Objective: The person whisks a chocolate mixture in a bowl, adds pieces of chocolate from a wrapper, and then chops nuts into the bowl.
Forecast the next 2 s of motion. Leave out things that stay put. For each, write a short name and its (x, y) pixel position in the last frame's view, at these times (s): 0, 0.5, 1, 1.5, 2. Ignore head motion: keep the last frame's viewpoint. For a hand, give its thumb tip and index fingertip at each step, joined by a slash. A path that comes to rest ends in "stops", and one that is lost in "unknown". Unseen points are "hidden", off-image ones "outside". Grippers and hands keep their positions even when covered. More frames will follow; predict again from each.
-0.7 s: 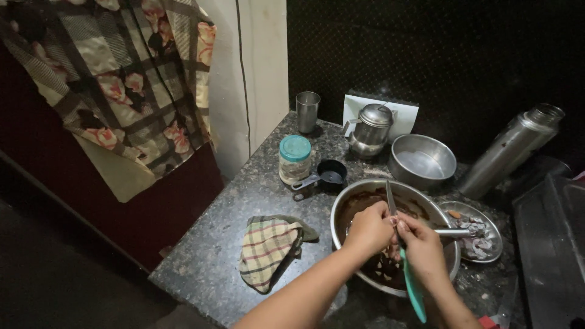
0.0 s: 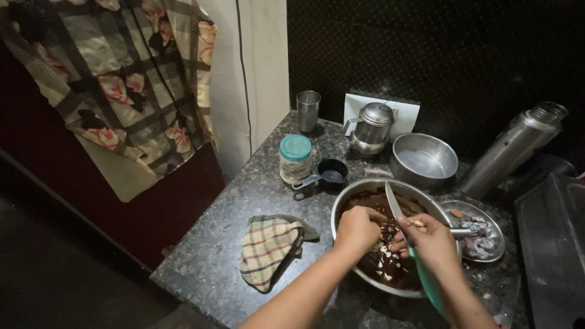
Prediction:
knife with teal handle: (412, 249) (404, 246) stops
small nut piece: (418, 223) (401, 222) (392, 220) stops
left hand: (373, 224)/(384, 218) (393, 222)/(396, 230) (388, 217)/(390, 224) (386, 220)/(393, 224) (387, 219)/(389, 225)

